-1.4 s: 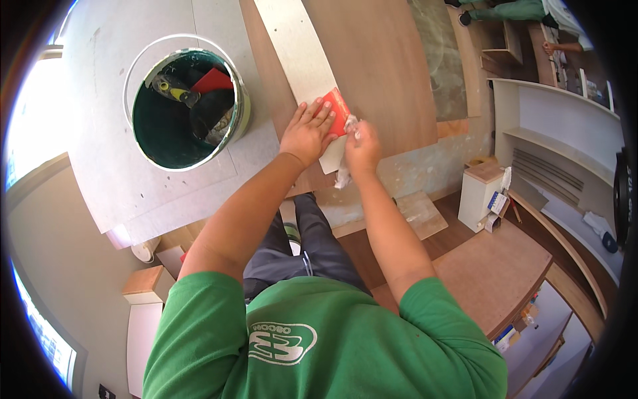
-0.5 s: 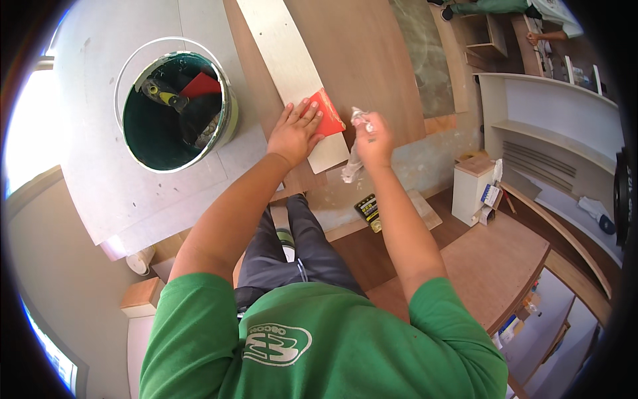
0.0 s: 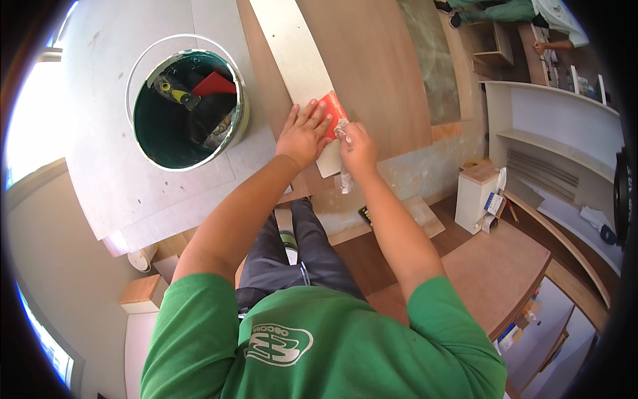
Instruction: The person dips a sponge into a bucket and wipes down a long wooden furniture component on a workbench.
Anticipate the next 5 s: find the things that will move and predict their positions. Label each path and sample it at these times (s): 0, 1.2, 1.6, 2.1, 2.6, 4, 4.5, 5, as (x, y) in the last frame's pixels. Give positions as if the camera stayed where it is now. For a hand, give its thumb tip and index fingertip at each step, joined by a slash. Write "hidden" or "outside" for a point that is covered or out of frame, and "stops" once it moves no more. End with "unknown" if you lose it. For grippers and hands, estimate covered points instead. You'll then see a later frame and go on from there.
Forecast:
white cloth rag: (344, 148) (341, 124) (340, 126) (363, 146) (402, 218) (388, 242) (390, 229) (395, 240)
left hand: (329, 138)/(328, 114) (331, 134)/(328, 109) (327, 138)/(326, 113) (330, 142)/(330, 116) (339, 169)/(328, 139) unknown
right hand: (341, 135)/(346, 133) (342, 116)/(342, 110) (339, 122)/(338, 116) (360, 125)/(362, 121) (405, 196)/(408, 194) (397, 223)/(401, 222) (396, 208)/(402, 206) (398, 219)/(404, 215)

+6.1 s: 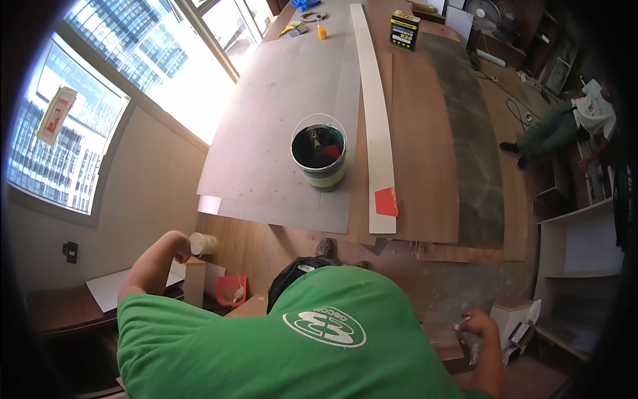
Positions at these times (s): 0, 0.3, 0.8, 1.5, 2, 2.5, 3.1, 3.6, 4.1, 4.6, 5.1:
white cloth rag: (470, 339) (457, 336) (445, 335) (425, 344) (413, 354) (407, 349) (414, 301) (399, 211) stops
left hand: (190, 263)/(188, 263) (202, 295)/(198, 295) (202, 304)/(197, 305) (287, 264)/(284, 266) (264, 282)/(263, 284) (238, 283)/(238, 283) (361, 219)/(357, 215) (390, 207)/(391, 189) (390, 209)/(392, 194) stops
right hand: (457, 333)/(462, 319) (441, 330)/(443, 317) (432, 334)/(435, 326) (418, 360)/(417, 354) (409, 360)/(408, 350) (400, 340)/(406, 335) (415, 285)/(417, 280) (399, 212)/(402, 209) (395, 233)/(397, 215) (395, 226)/(400, 213) (397, 218)/(401, 214)

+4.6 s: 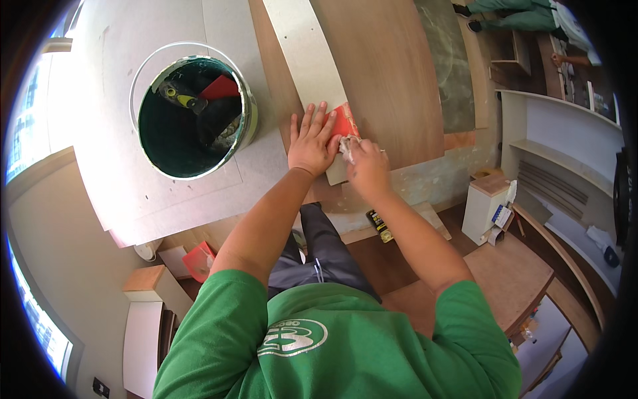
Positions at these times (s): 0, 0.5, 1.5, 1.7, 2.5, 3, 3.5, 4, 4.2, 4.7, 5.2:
white cloth rag: (349, 148) (356, 146) (357, 134) (352, 143) (350, 126) (349, 134) (352, 120) (357, 131) (359, 151) (366, 155) (367, 151)
right hand: (353, 160)/(353, 139) (354, 151)/(356, 141) (353, 134)/(355, 131) (349, 146)/(351, 143) (349, 129)/(349, 125) (349, 132)/(349, 128) (350, 123)/(350, 117) (355, 131)/(355, 127) (358, 155)/(359, 151) (363, 153)/(365, 150) (360, 149)/(363, 146)

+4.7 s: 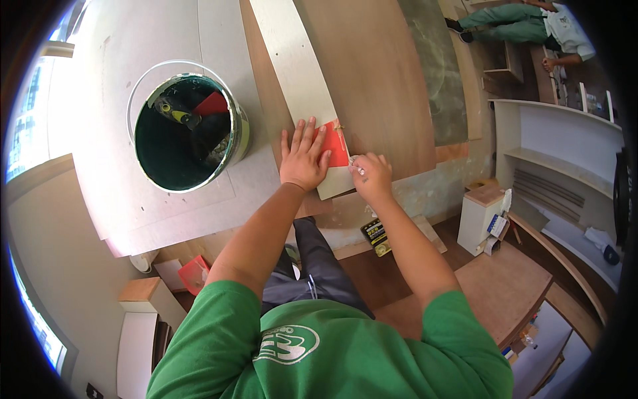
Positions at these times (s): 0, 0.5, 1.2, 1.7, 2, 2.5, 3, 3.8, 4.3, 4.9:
white cloth rag: (357, 170) (358, 165) (349, 159) (345, 146) (346, 151) (345, 148) (354, 149) (362, 162) (366, 160) (363, 174)
right hand: (354, 167)/(356, 165) (351, 164)/(354, 161) (343, 151)/(343, 146) (339, 143)/(342, 143) (339, 145)/(340, 143) (341, 165)/(341, 147) (346, 165)/(346, 142) (344, 166)/(344, 145) (346, 164)/(346, 145) (345, 178)/(345, 161)

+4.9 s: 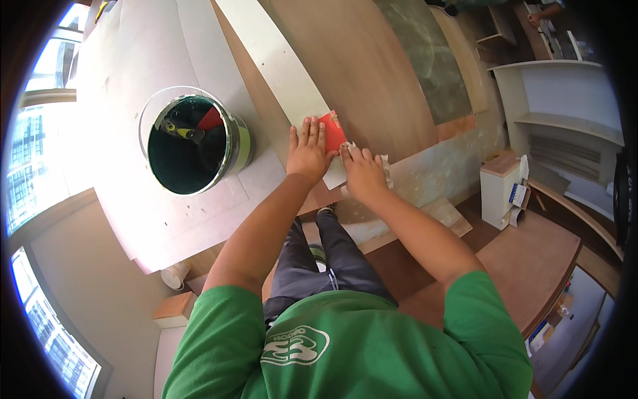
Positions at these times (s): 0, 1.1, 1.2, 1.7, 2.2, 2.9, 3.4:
white cloth rag: (367, 160) (364, 141) (364, 128) (363, 126) (366, 129) (368, 133) (367, 134)
right hand: (350, 167)/(347, 151) (342, 149)/(339, 133) (339, 133)/(335, 116) (336, 131)/(334, 116) (339, 134)/(336, 119) (343, 137)/(340, 119) (344, 141)/(342, 126)

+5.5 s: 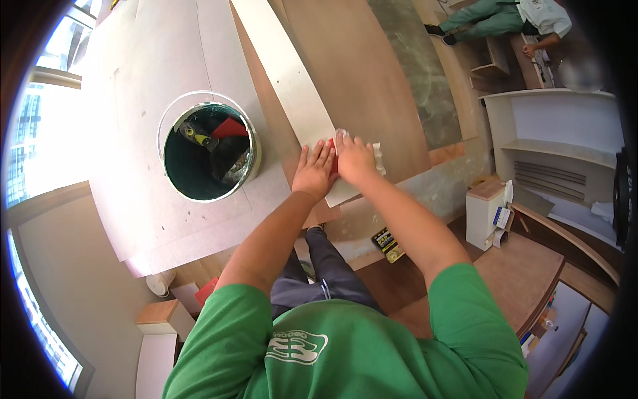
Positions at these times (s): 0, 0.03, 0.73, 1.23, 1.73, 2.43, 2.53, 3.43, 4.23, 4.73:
red plastic scraper: (332, 157) (331, 156) (332, 154) (329, 155) (333, 145) (319, 153) (317, 153) (319, 166) (320, 158) (320, 159)
white cloth rag: (365, 151) (365, 156) (370, 194) (362, 241) (362, 243) (355, 173) (355, 172) (366, 213) (350, 176) (353, 168)
left hand: (336, 173)/(330, 149) (335, 173)/(330, 150) (332, 171)/(322, 144) (327, 169)/(310, 142) (328, 159)/(331, 156) (326, 182)/(324, 162) (324, 182)/(323, 161) (311, 184)/(318, 174) (323, 180)/(318, 153) (324, 180)/(319, 155)
right hand: (340, 157)/(339, 139) (340, 161)/(339, 143) (370, 180)/(362, 164) (359, 236)/(348, 219) (358, 236)/(348, 220) (339, 177)/(340, 157) (336, 173)/(340, 155) (371, 196)/(369, 188) (331, 176)/(333, 158) (331, 166)/(332, 149)

